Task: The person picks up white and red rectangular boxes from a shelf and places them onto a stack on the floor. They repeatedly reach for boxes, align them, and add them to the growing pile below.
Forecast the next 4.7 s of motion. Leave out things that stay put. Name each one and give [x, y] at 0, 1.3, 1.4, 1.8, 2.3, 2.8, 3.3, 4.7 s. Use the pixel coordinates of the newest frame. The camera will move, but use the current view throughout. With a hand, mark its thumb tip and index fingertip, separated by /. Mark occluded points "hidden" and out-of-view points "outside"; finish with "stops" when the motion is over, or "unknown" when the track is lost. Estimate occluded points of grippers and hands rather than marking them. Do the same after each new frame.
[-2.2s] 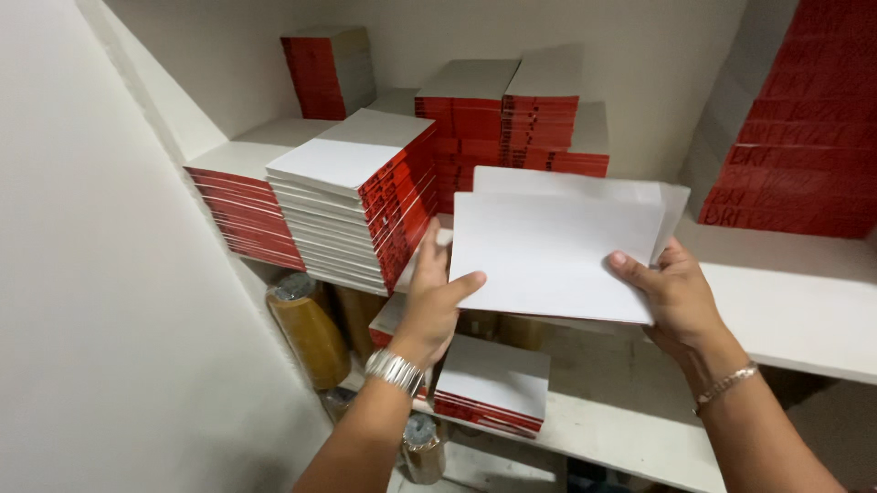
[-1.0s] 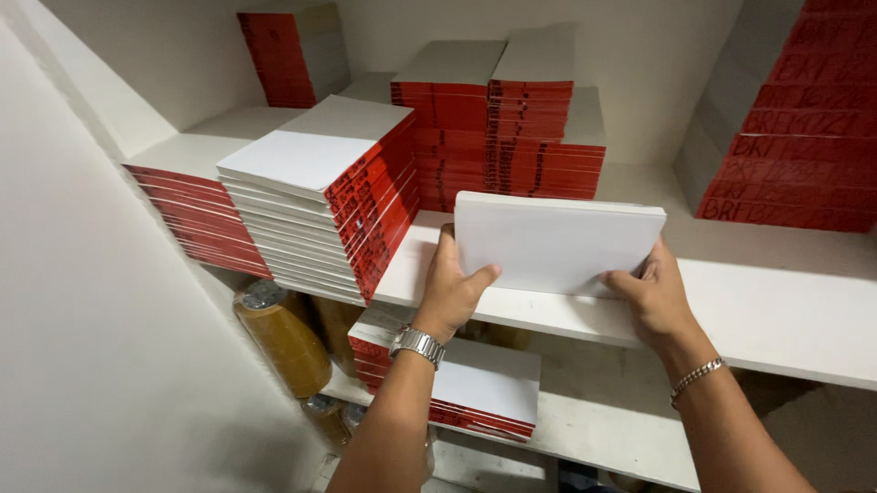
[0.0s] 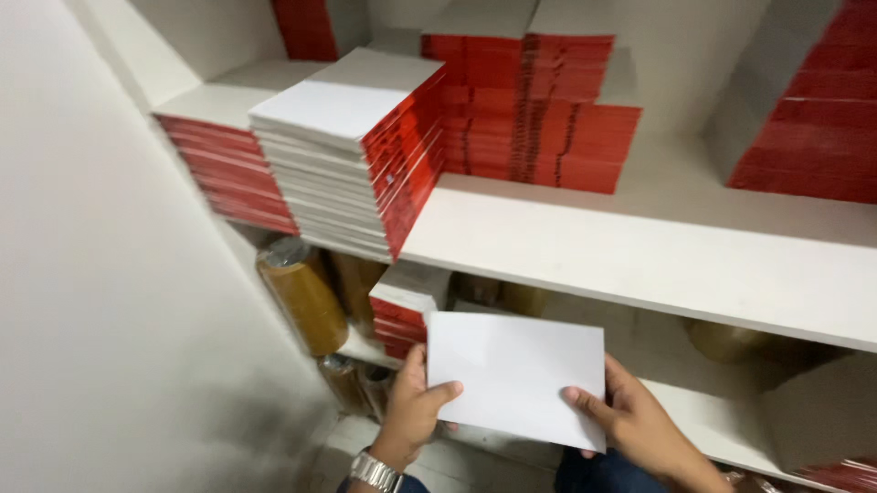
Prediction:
bunch of white pads with red spines: [517, 378] [497, 337] [498, 337] [498, 339] [496, 339] [496, 339] [496, 339] hidden
white pad with red spine: [349, 93] [349, 93] [349, 93] [349, 93] [349, 93] [349, 93] [368, 101] [516, 337]
left hand: [460, 385]/[446, 360] [463, 376]/[433, 349] [465, 378]/[433, 349] [464, 384]/[432, 349] [442, 341]/[446, 323] [374, 162]/[342, 104] [385, 163]/[381, 136] [469, 357]/[452, 341]
right hand: [567, 390]/[561, 365] [531, 344]/[547, 334] [530, 344]/[547, 335] [529, 344]/[561, 330] [494, 342]/[491, 331] [511, 246]/[508, 216] [519, 235]/[515, 212] [549, 362]/[562, 332]

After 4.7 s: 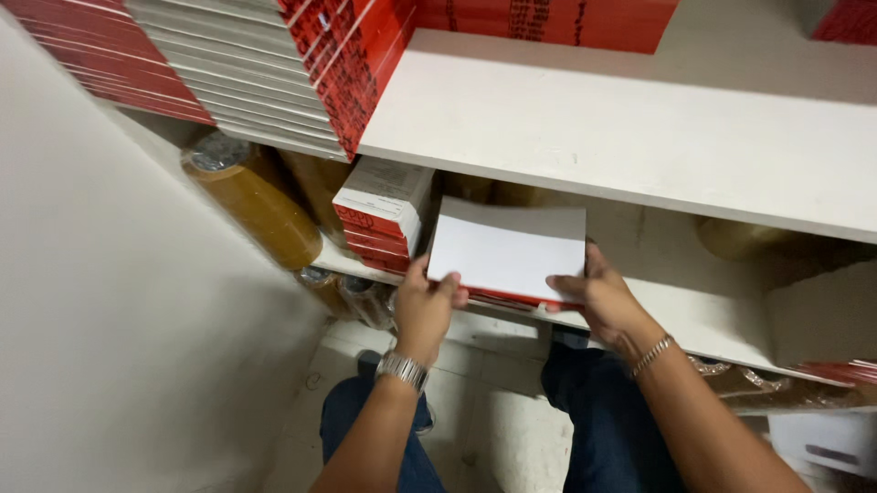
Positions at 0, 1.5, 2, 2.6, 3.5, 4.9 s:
white pad with red spine: [508, 249] [484, 234] [494, 283] [494, 283] [494, 283] hidden
white pad with red spine: hidden hidden outside outside outside [490, 229]
left hand: [453, 277]/[433, 258] [447, 263]/[427, 259] [390, 136]/[382, 113] outside [216, 58]/[208, 14] [437, 258]/[418, 229]
right hand: [547, 277]/[563, 240] [526, 260]/[545, 222] [483, 223]/[490, 114] [557, 121]/[563, 60] outside/[524, 29] [533, 249]/[556, 227]

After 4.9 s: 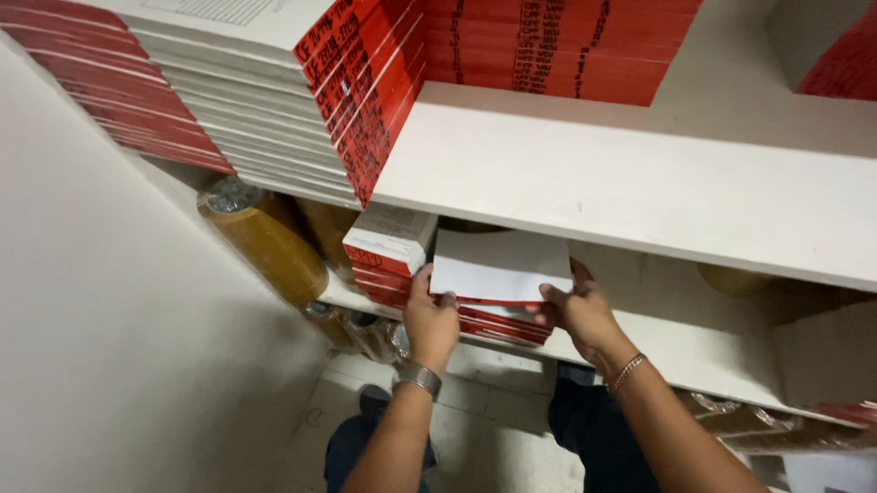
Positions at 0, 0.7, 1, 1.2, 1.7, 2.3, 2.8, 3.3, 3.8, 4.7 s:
white pad with red spine: [502, 267] [494, 274] [493, 273] [492, 274] [494, 274] [488, 322] stops
printed form pad with red spine: [233, 16] [233, 16] [233, 16] [233, 16] [233, 16] [233, 16] [233, 16] outside outside [418, 203]
left hand: [447, 294]/[429, 265] [431, 307]/[427, 287] [431, 304]/[425, 288] [433, 304]/[427, 293] [434, 308]/[429, 298] [432, 234]/[434, 183] [429, 250]/[443, 200] [432, 242]/[436, 183] [438, 250]/[438, 182] [328, 270]/[299, 196]
right hand: [544, 286]/[565, 263] [526, 303]/[555, 291] [529, 306]/[560, 289] [529, 305]/[561, 289] [529, 305]/[560, 287] [483, 264]/[478, 239] [227, 95]/outside [248, 31]/[293, 6] [376, 50]/[371, 7] [537, 152]/[525, 150]

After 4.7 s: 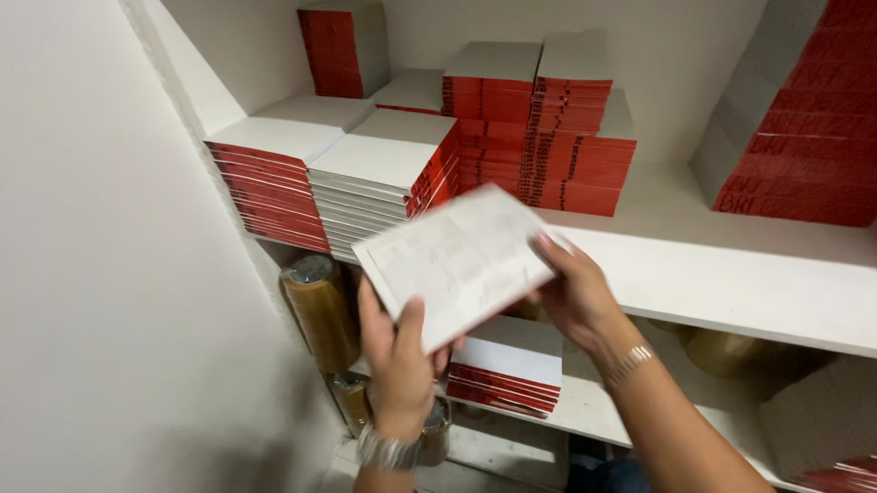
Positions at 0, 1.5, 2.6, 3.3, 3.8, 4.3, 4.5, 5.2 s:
printed form pad with red spine: [463, 264] [505, 335] [518, 348] [518, 348] [518, 348] [518, 348] hidden hidden
white pad with red spine: [385, 148] [385, 148] [385, 148] [393, 145] [430, 184] [512, 288] [534, 370] [511, 336]
left hand: [419, 293]/[397, 257] [481, 384]/[443, 355] [461, 329]/[464, 316] [420, 198]/[402, 173] [453, 237]/[436, 212] [495, 360]/[483, 326] [471, 441]/[482, 411] [478, 374]/[447, 344]
right hand: [532, 238]/[525, 238] [543, 349]/[557, 325] [519, 355]/[514, 335] [538, 255]/[533, 234] [564, 197]/[517, 221] [613, 250]/[545, 251] [593, 359]/[572, 343] [540, 344]/[547, 339]

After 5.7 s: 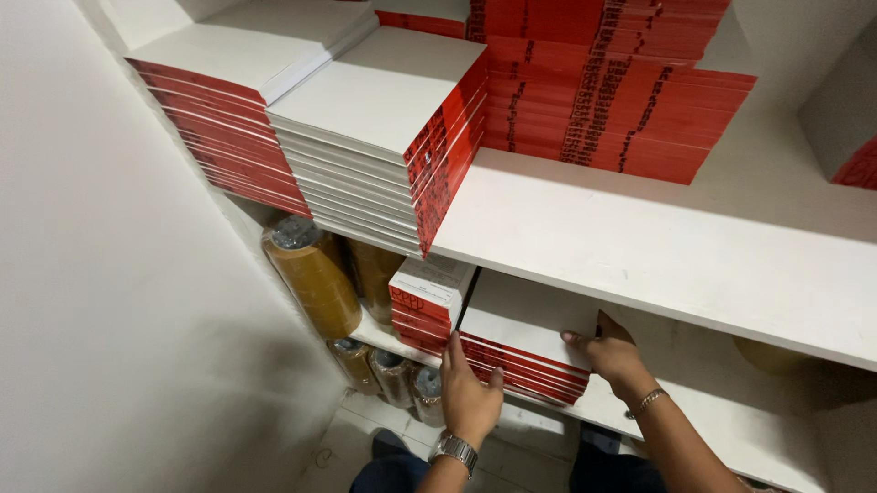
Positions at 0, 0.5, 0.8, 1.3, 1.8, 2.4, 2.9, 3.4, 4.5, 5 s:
white pad with red spine: [380, 89] [380, 89] [380, 89] [380, 89] [380, 89] [385, 83] [404, 102] [440, 201] [535, 317] [531, 319]
left hand: [500, 368]/[450, 330] [500, 368]/[451, 332] [496, 368]/[455, 333] [499, 322]/[491, 279] [481, 314]/[479, 245] [469, 323]/[471, 250] [442, 273]/[427, 239] [395, 281]/[391, 255] [502, 373]/[457, 328] [504, 369]/[452, 330]
right hand: [563, 331]/[577, 320] [559, 340]/[592, 316] [562, 340]/[586, 324] [545, 349]/[541, 321] [395, 160]/[408, 71] [355, 151]/[386, 119] [401, 173]/[427, 143] [569, 188]/[589, 170] [596, 340]/[615, 316] [580, 337]/[602, 320]

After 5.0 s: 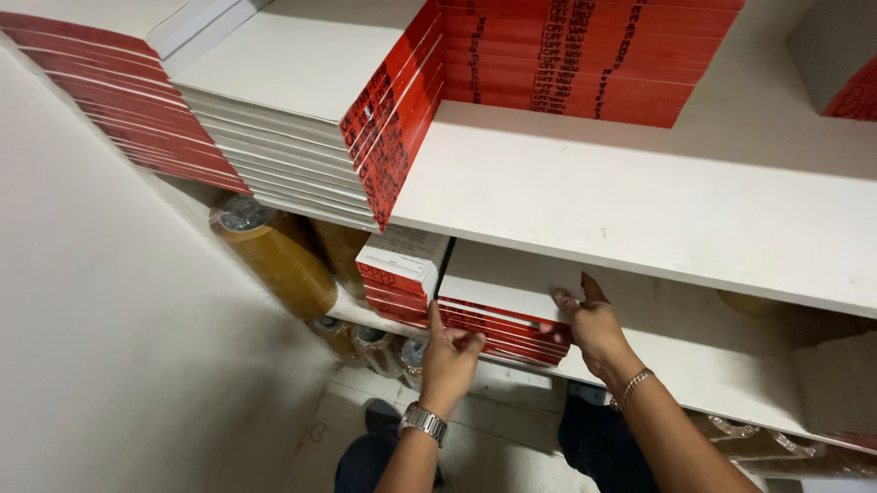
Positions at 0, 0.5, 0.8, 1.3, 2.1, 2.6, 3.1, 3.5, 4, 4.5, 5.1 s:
white pad with red spine: [510, 282] [507, 282] [507, 283] [507, 283] [503, 320] [503, 320] [503, 320] [503, 320] hidden hidden hidden
white pad with red spine: [299, 55] [299, 55] [299, 55] [299, 55] [299, 55] [323, 33] [374, 87] [433, 249] [524, 301] [522, 266] [513, 271]
left hand: [482, 337]/[427, 300] [480, 335]/[429, 300] [477, 334]/[427, 298] [479, 338]/[429, 298] [399, 204]/[383, 153] [360, 123]/[335, 79] [389, 195]/[370, 166] [299, 412]/[303, 384] [445, 392]/[398, 340] [492, 363]/[429, 317] [484, 346]/[430, 301]
right hand: [561, 297]/[583, 277] [557, 294]/[580, 277] [553, 294]/[581, 279] [553, 297]/[581, 281] [554, 292]/[545, 261] [549, 303]/[536, 263] [581, 208]/[514, 192] [600, 209]/[499, 221] [588, 362]/[584, 312] [563, 305]/[586, 273] [547, 311]/[573, 287]

